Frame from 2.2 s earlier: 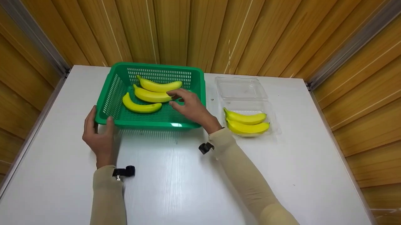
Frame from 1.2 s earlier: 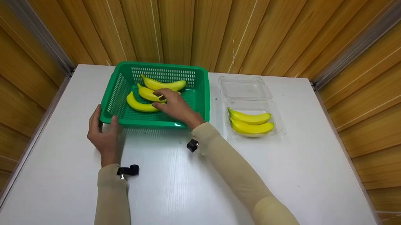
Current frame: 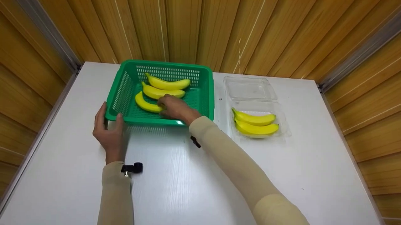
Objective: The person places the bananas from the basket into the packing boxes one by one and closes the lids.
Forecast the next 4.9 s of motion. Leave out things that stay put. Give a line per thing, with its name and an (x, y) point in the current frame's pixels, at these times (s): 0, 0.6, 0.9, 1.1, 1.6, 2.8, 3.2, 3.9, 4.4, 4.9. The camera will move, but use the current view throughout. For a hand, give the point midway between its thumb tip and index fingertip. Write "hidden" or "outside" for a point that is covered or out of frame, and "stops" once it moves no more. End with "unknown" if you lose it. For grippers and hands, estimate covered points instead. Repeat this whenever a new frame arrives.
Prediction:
small curved yellow banana: (149, 107) (150, 110) (146, 107) (144, 105) (138, 97) (163, 93) (177, 92) (209, 91) (226, 93) (241, 98)
right hand: (161, 111) (165, 116) (161, 113) (158, 111) (156, 105) (180, 107) (193, 108) (220, 108) (238, 109) (253, 111)

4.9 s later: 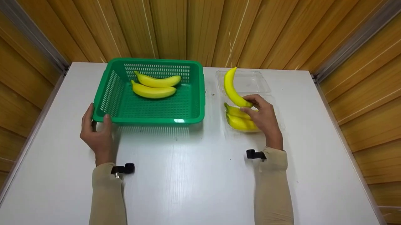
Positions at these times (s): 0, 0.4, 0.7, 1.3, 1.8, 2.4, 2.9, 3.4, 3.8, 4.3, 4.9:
small curved yellow banana: (232, 92) (237, 98) (239, 101) (242, 102) (246, 104) stops
right hand: (245, 105) (252, 108) (256, 110) (259, 109) (262, 109) (267, 104) (262, 104) (264, 98) (261, 97) (244, 92) (219, 86)

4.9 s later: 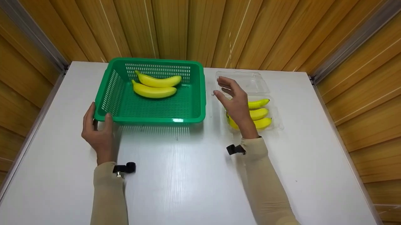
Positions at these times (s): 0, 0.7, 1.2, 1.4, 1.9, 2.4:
right hand: (220, 87) (183, 87) (169, 76) (166, 73) (158, 70) unknown

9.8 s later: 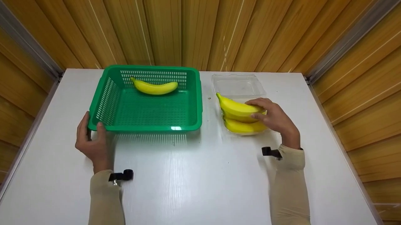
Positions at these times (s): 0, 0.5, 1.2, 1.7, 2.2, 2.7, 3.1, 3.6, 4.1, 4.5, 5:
right hand: (252, 112) (257, 114) (258, 116) (258, 115) (258, 112) (258, 107) (249, 103) (223, 98) (195, 91) (181, 90) (169, 89)

